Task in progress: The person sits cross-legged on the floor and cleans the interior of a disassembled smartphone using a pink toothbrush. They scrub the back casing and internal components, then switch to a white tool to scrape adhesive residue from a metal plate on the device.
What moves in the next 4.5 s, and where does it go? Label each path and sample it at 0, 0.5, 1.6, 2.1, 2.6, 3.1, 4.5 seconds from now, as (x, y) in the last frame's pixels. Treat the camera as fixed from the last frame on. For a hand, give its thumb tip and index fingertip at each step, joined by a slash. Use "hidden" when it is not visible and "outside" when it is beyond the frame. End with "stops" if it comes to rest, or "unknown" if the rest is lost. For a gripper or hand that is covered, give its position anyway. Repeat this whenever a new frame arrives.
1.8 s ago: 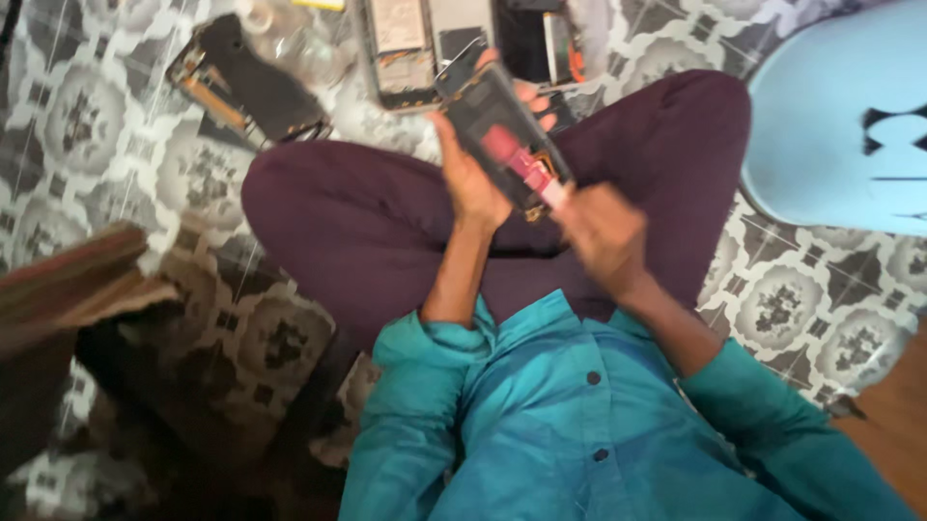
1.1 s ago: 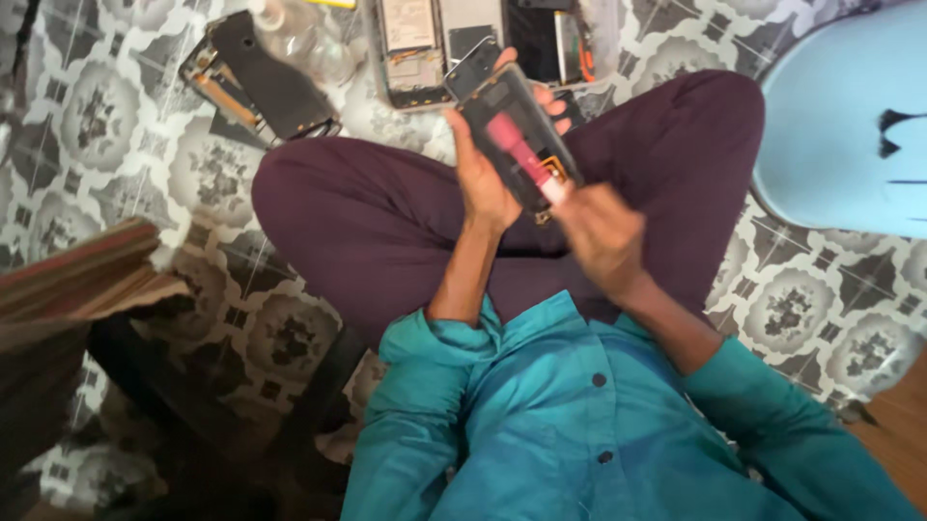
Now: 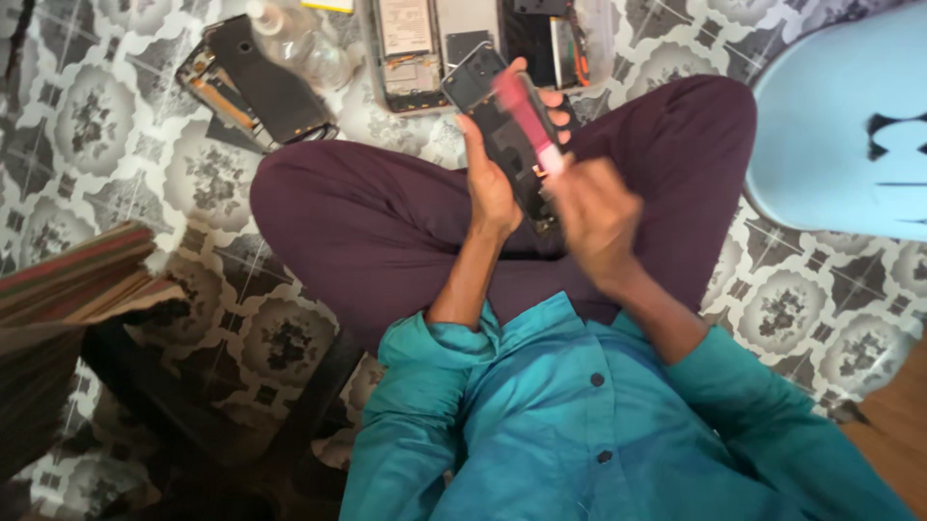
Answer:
pink toothbrush: (545, 151) (561, 140) (525, 175) (557, 166) (571, 181) (573, 194) (555, 251)
phone display panel with orange flex cable: (520, 155) (525, 157) (522, 144) (507, 149) (509, 148) (500, 141) (478, 141)
left hand: (448, 118)/(517, 67) (458, 119)/(528, 74) (445, 119)/(519, 69) (433, 121)/(500, 73) (437, 117)/(508, 69) (425, 114)/(491, 60) (391, 132)/(446, 66)
right hand: (556, 177)/(555, 177) (568, 160)/(573, 159) (541, 199)/(547, 193) (569, 192)/(573, 190) (579, 203)/(586, 194) (581, 216)/(586, 204) (567, 272)/(571, 264)

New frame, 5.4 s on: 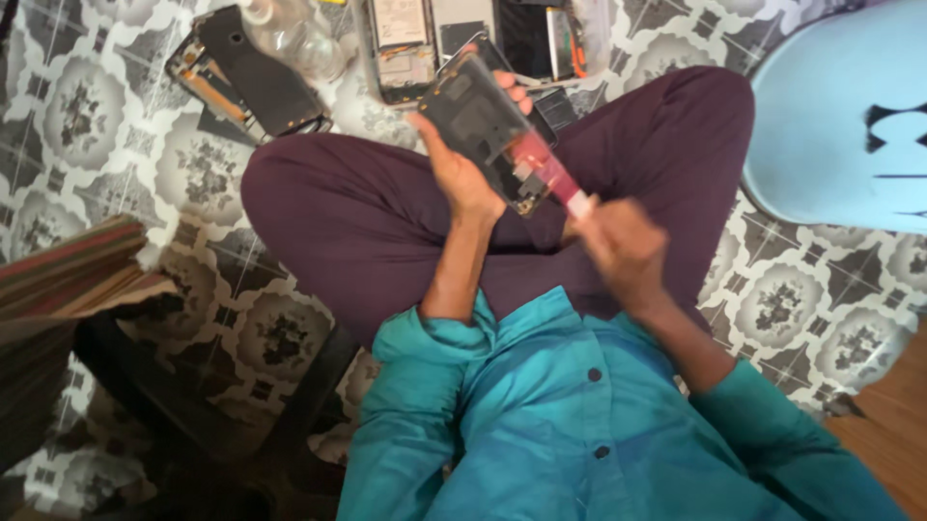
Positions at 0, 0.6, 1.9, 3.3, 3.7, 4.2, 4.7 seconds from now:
pink toothbrush: (571, 197) (567, 240) (528, 200) (595, 120) (587, 128) (621, 128) (612, 133)
phone display panel with orange flex cable: (488, 135) (489, 130) (515, 153) (539, 178) (545, 193) (543, 190) (553, 196)
left hand: (408, 118)/(467, 59) (405, 111)/(462, 43) (427, 112)/(506, 49) (474, 97)/(567, 83) (483, 100)/(589, 104) (466, 108)/(585, 103) (495, 106)/(606, 116)
right hand: (581, 219)/(587, 218) (577, 255)/(580, 243) (541, 226)/(546, 213) (619, 138)/(626, 118) (608, 133)/(616, 119) (640, 131)/(649, 115) (637, 137)/(645, 123)

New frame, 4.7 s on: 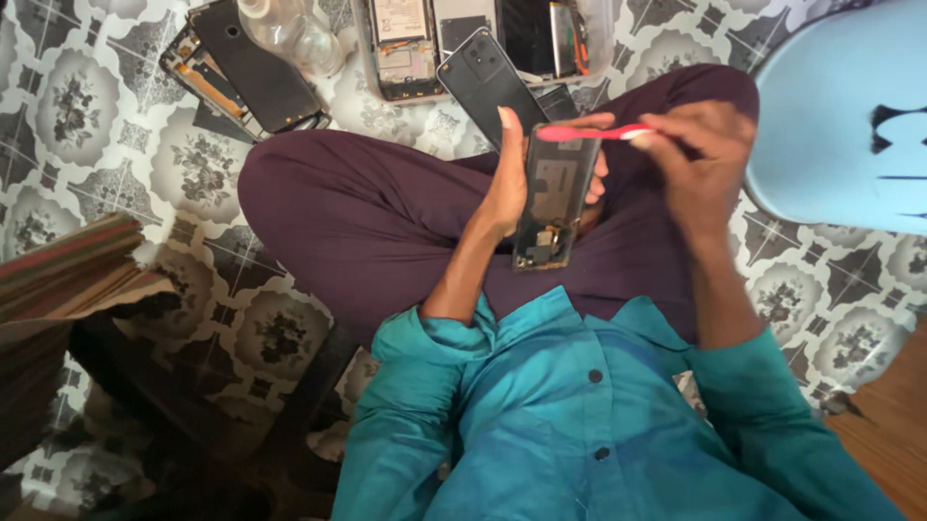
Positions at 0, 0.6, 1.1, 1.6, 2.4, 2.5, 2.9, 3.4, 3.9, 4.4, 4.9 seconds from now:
pink toothbrush: (614, 135) (622, 134) (616, 138) (581, 145) (560, 240) (551, 212) (567, 265) (575, 260) (548, 146) (530, 155) (542, 146)
phone display panel with orange flex cable: (555, 198) (544, 192) (554, 200) (537, 173) (522, 159) (523, 160) (499, 147) (495, 146) (518, 164) stops
left hand: (497, 108)/(609, 118) (467, 111)/(584, 110) (497, 111)/(608, 124) (465, 101)/(566, 80) (440, 98)/(527, 58) (442, 106)/(530, 61) (412, 104)/(480, 51) (403, 112)/(462, 52) (438, 109)/(514, 61) (426, 112)/(499, 60) (436, 110)/(513, 60)
right hand: (639, 139)/(648, 125) (645, 143)/(652, 124) (637, 144)/(647, 126) (602, 161)/(606, 143) (568, 258)/(568, 229) (564, 235)/(563, 208) (574, 286)/(575, 255) (581, 280)/(583, 250) (558, 174)/(562, 139) (548, 179)/(544, 154) (555, 175)/(558, 144)

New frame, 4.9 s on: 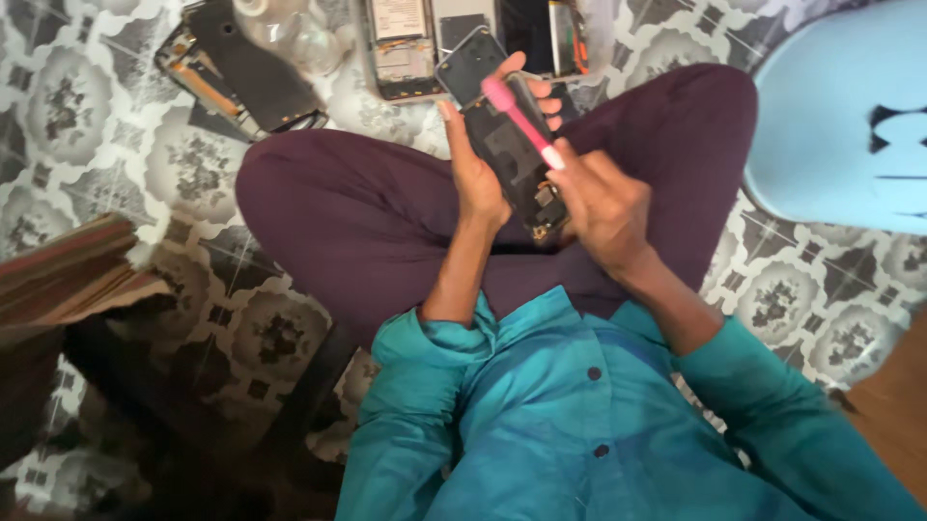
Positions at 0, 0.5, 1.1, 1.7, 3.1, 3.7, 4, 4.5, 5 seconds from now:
pink toothbrush: (543, 146) (561, 159) (580, 196) (597, 212) (571, 228) (566, 256) (598, 219) (600, 213) (583, 208)
phone display panel with orange flex cable: (516, 159) (514, 162) (487, 147) (486, 143) (501, 148) (485, 146) (493, 145) (498, 141) (506, 150)
left hand: (436, 109)/(514, 58) (426, 111)/(501, 68) (392, 117)/(452, 57) (392, 116)/(449, 51) (405, 115)/(470, 55) (389, 118)/(450, 58) (396, 117)/(459, 56) (404, 110)/(468, 52) (417, 110)/(488, 57)
right hand: (555, 175)/(559, 144) (573, 183)/(575, 156) (588, 216)/(590, 190) (608, 234)/(611, 214) (584, 250)/(579, 248) (585, 264)/(588, 248) (609, 239)/(608, 225) (608, 233)/(612, 208) (589, 226)/(593, 201)

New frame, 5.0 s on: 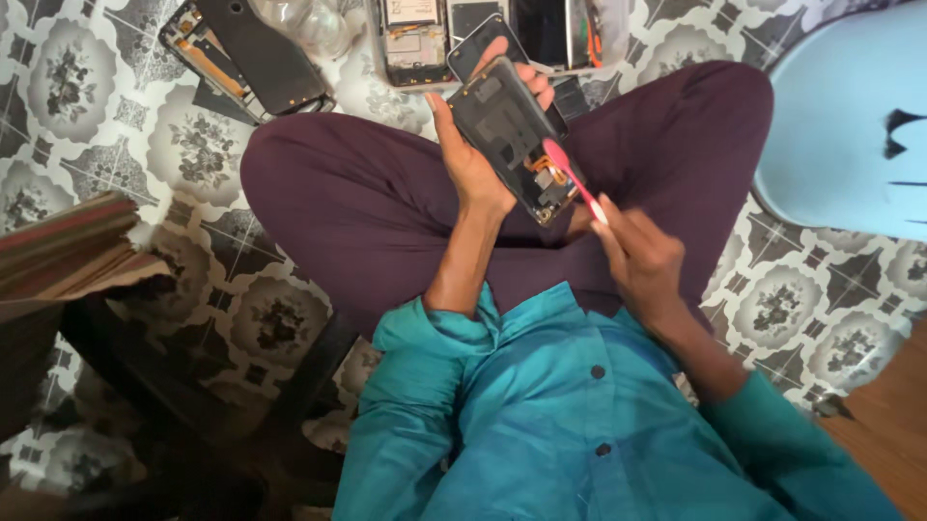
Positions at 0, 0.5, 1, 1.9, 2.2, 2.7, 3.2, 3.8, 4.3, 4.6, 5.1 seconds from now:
pink toothbrush: (591, 201) (582, 213) (644, 142) (590, 129) (587, 103) (651, 126) (622, 138) (592, 122) (588, 146) (611, 101) (615, 69)
phone display panel with orange flex cable: (514, 140) (520, 144) (525, 144) (542, 152) (545, 153) (545, 151) (547, 151) (550, 157) (545, 154) (559, 99) (232, 100)
left hand: (425, 96)/(499, 43) (429, 100)/(503, 47) (426, 101)/(504, 44) (457, 97)/(537, 52) (463, 90)/(550, 62) (457, 94)/(539, 52) (460, 95)/(539, 55) (465, 95)/(551, 58) (456, 93)/(541, 51) (550, 109)/(561, 95) (237, 128)/(233, 142)
right hand: (596, 220)/(602, 194) (588, 233)/(594, 204) (640, 178)/(646, 160) (570, 151)/(582, 140) (564, 137)/(583, 115) (628, 149)/(634, 136) (609, 160)/(614, 148) (586, 144)/(595, 136) (583, 170)/(585, 165) (595, 126)/(598, 125) (607, 89)/(599, 93)

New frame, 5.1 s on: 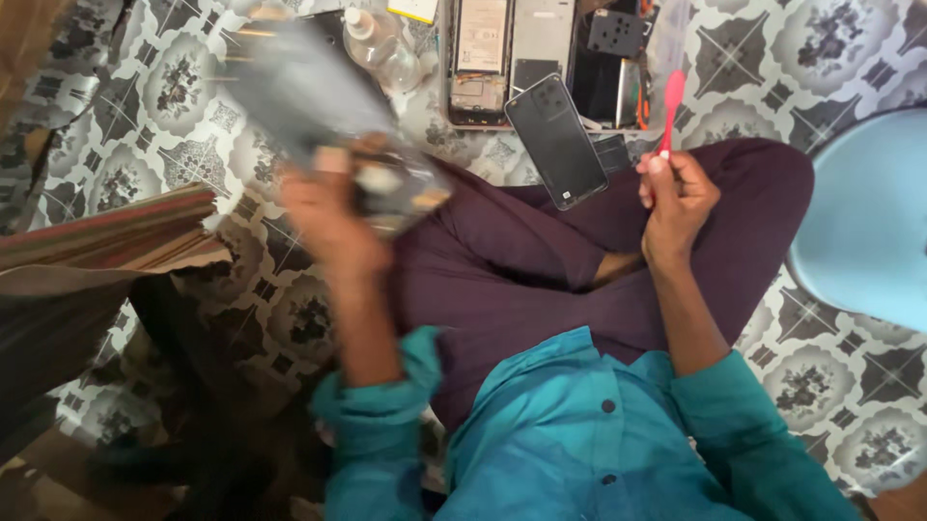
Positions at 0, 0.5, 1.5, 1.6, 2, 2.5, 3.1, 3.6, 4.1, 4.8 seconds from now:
pink toothbrush: (666, 142) (658, 144) (624, 139) (619, 149) (624, 215) (602, 240) (593, 268) (590, 276) (647, 256) (632, 257)
phone display panel with orange flex cable: (330, 127) (310, 89) (353, 80) stops
black phone back cover with clear rim: (556, 142) (556, 142) (581, 157) (583, 171) (573, 178) (567, 181) (566, 175) (555, 184) (580, 189) (570, 182)
left hand: (328, 150)/(321, 160) (306, 91)/(304, 93) (533, 139)/(566, 126) (541, 139)/(592, 130) (507, 140)/(597, 121) (500, 143)/(586, 120) (493, 144)/(581, 116) (482, 151)/(565, 119) (497, 147)/(591, 128) (498, 149)/(588, 137)
right hand: (656, 159)/(648, 160) (645, 162)/(644, 160) (612, 162)/(623, 164) (612, 169)/(620, 168) (646, 239)/(641, 226) (625, 268)/(622, 243) (612, 300)/(615, 275) (609, 306)/(612, 285) (679, 276)/(678, 256) (666, 263)/(666, 250)

